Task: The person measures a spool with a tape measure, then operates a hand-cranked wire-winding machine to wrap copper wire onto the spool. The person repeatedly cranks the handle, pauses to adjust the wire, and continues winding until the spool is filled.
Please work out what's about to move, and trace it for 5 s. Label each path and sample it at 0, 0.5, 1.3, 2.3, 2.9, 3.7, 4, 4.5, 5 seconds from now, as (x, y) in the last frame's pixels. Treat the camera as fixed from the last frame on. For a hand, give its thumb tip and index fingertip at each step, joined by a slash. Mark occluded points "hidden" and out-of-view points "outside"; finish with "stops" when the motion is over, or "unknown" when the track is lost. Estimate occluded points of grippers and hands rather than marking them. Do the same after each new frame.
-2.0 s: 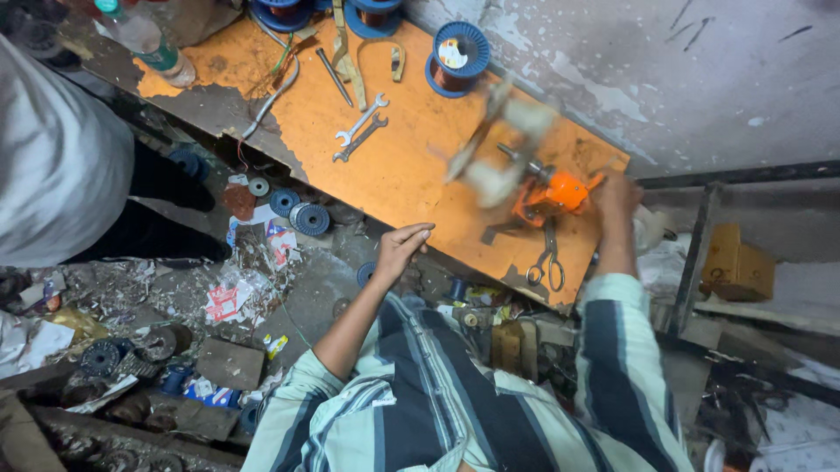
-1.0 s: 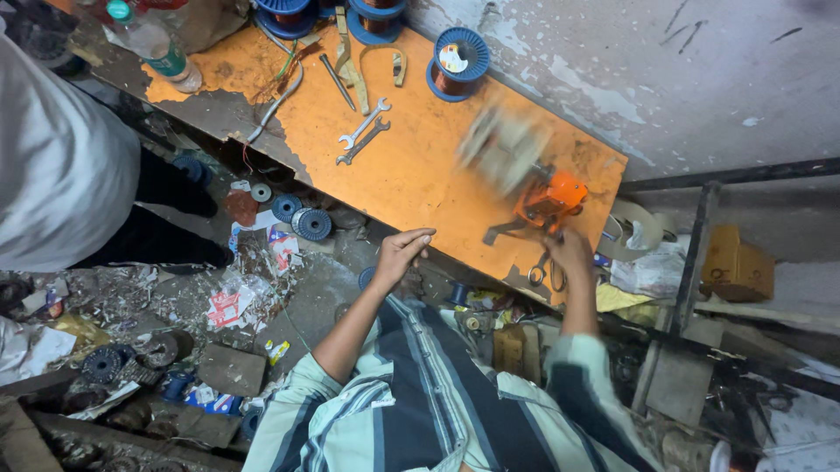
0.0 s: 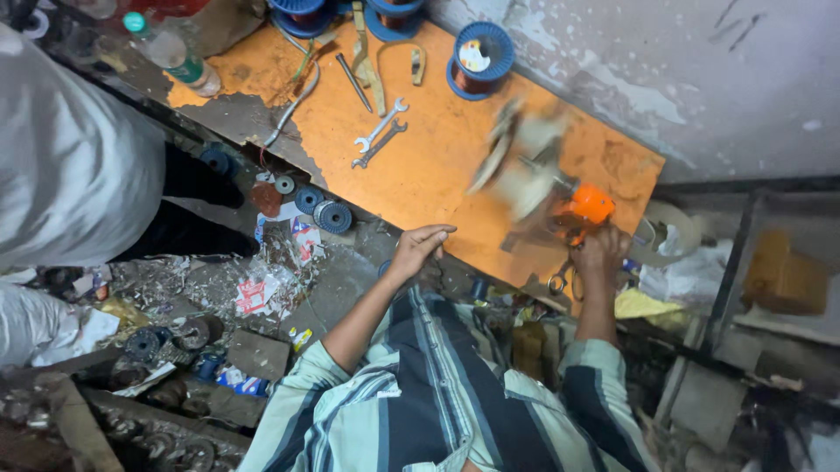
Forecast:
orange hand-cranked winder: (587, 207) (582, 189) (588, 245) stops
wooden winding arm with two cream spools: (528, 161) (534, 139) (527, 171) (553, 249) (534, 213) (531, 206) (550, 211) (542, 217) (530, 188)
thin copper wire: (454, 223) (455, 223) (448, 222) (475, 279) (458, 255) hidden hidden hidden hidden
left hand: (444, 236)/(453, 230) (441, 236)/(451, 229) (437, 189)/(437, 167) (492, 255)/(483, 260) (505, 208)/(506, 215) (488, 217)/(493, 218) (494, 227)/(500, 217) (282, 155)/(281, 151) (218, 127)/(200, 117)
right hand: (573, 237)/(584, 226) (575, 257)/(587, 236) (451, 241)/(447, 226) (469, 289)/(471, 277) (451, 269)/(451, 259) (433, 272)/(443, 252) (498, 214)/(510, 209) (493, 217)/(494, 211) (431, 232)/(437, 233)

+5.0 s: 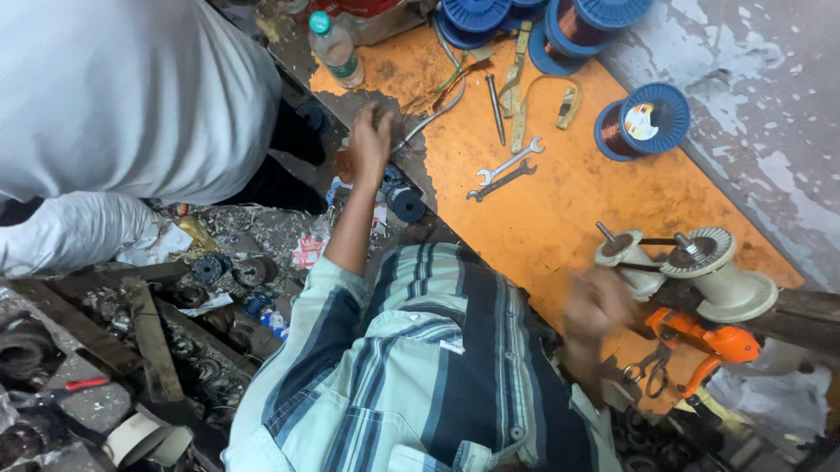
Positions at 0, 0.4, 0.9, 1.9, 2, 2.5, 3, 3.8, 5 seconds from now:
thin copper wire: hidden hidden hidden hidden hidden hidden hidden (660, 288) (638, 267)
left hand: (389, 112)/(376, 99) (416, 78)/(409, 67) (446, 72)/(436, 54) (514, 129)/(513, 128) (517, 130)/(518, 132) (498, 133)/(497, 135) (479, 103)/(490, 83) (614, 199)/(613, 194) (624, 247)/(637, 236)
right hand: (580, 269)/(585, 272) (422, 199)/(423, 171) (418, 146)/(424, 102) (509, 173)/(513, 165) (520, 169)/(547, 151) (533, 178)/(532, 173) (540, 228)/(537, 234) (667, 294)/(676, 288) (635, 282)/(634, 278)

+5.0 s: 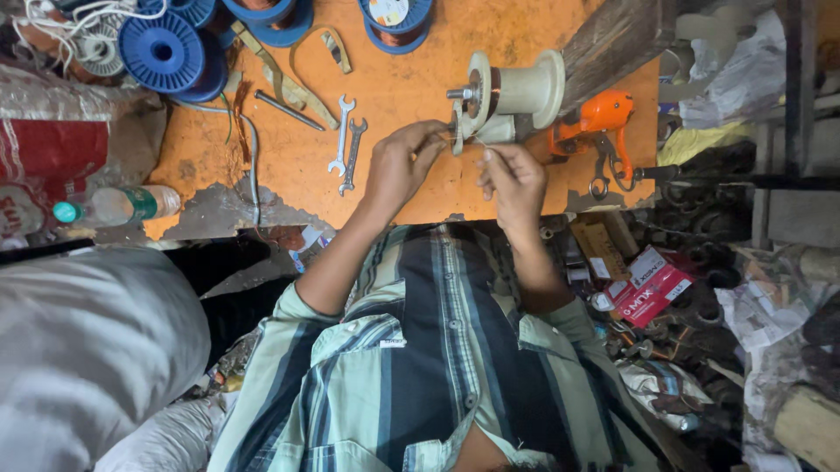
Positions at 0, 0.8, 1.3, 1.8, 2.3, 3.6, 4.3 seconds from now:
wooden winding arm with two cream spools: (509, 105) (501, 110) (496, 110) (498, 110) (497, 113) (486, 107) (481, 108)
metal scissors: (606, 167) (606, 167) (606, 167) (606, 167) (606, 167) (597, 162) (540, 224)
thin copper wire: (472, 146) (482, 162) (480, 163) (478, 166) (460, 161) hidden hidden
left hand: (440, 146)/(440, 129) (457, 158)/(439, 147) (456, 155)/(453, 149) (445, 146)/(443, 141) (447, 171)/(434, 150) (432, 140)/(442, 161) (431, 148)/(430, 138)
right hand: (488, 155)/(486, 152) (500, 181)/(500, 174) (495, 179)/(496, 172) (498, 186)/(499, 178) (474, 162)/(478, 153) (554, 188)/(558, 178) (540, 266)/(541, 262)

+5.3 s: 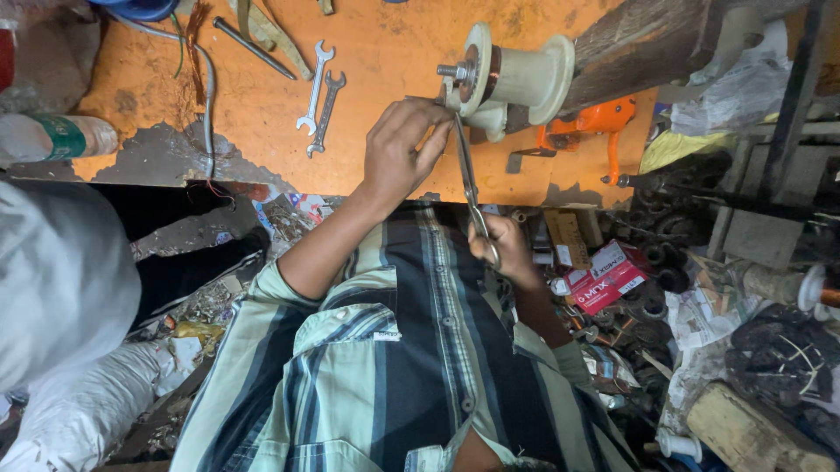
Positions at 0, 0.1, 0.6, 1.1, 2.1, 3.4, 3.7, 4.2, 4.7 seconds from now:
orange hand-cranked winder: (604, 115) (604, 115) (604, 115) (541, 64) (534, 54) (522, 30) (534, 42) (522, 33) (534, 44)
wooden winding arm with two cream spools: (509, 89) (509, 85) (509, 85) (438, 37) (421, 41) (419, 13) (431, 22) (418, 16) (437, 11)
metal scissors: (472, 197) (471, 193) (574, 173) (528, 129) stops
thin copper wire: hidden hidden hidden hidden (405, 165) (397, 149) stops
left hand: (446, 128)/(442, 117) (433, 118)/(432, 114) (386, 107)/(361, 50) (414, 158)/(402, 130) (396, 179)/(406, 170) (389, 168)/(397, 156) stops
right hand: (471, 247)/(471, 239) (472, 245)/(476, 241) (561, 211)/(567, 203) (581, 148)/(581, 116) (616, 64)/(634, 78) (579, 116)/(572, 93) outside (553, 116)/(552, 106) (569, 0)/(571, 3)

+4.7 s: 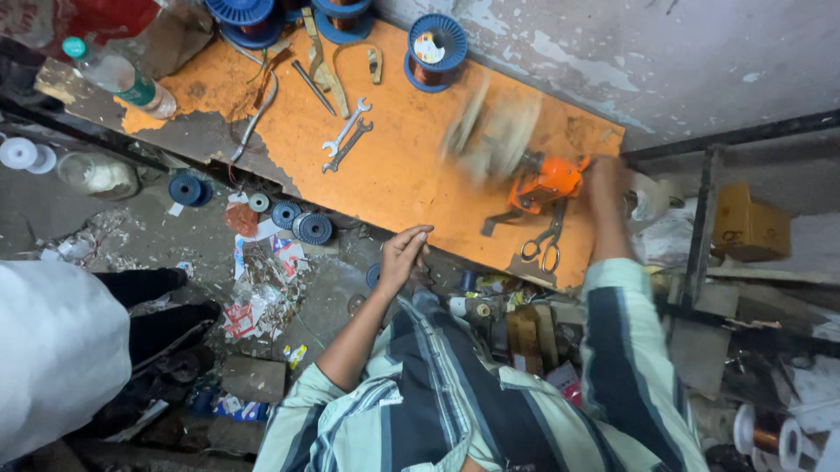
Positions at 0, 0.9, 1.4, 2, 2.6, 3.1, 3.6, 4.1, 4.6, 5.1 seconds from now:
right hand: (587, 158)/(588, 160) (544, 213)/(558, 221) (600, 162)/(608, 143) (624, 172)/(628, 152) (631, 202)/(632, 182) (574, 251)/(577, 235) (545, 214)/(552, 202) (593, 155)/(594, 142) (634, 195)/(634, 173) (581, 249)/(581, 232)

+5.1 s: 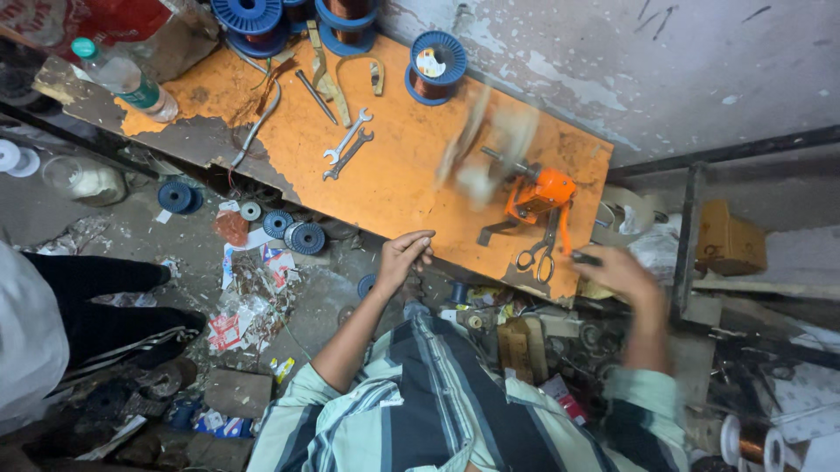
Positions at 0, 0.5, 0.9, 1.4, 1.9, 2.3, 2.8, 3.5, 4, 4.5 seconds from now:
right hand: (573, 267)/(574, 251) (541, 231)/(553, 222) (616, 190)/(623, 170) (599, 254)/(603, 238) (541, 259)/(546, 246) (597, 178)/(600, 164) (622, 230)/(622, 209) (630, 222)/(631, 204) (553, 265)/(559, 253) (566, 196)/(569, 179)

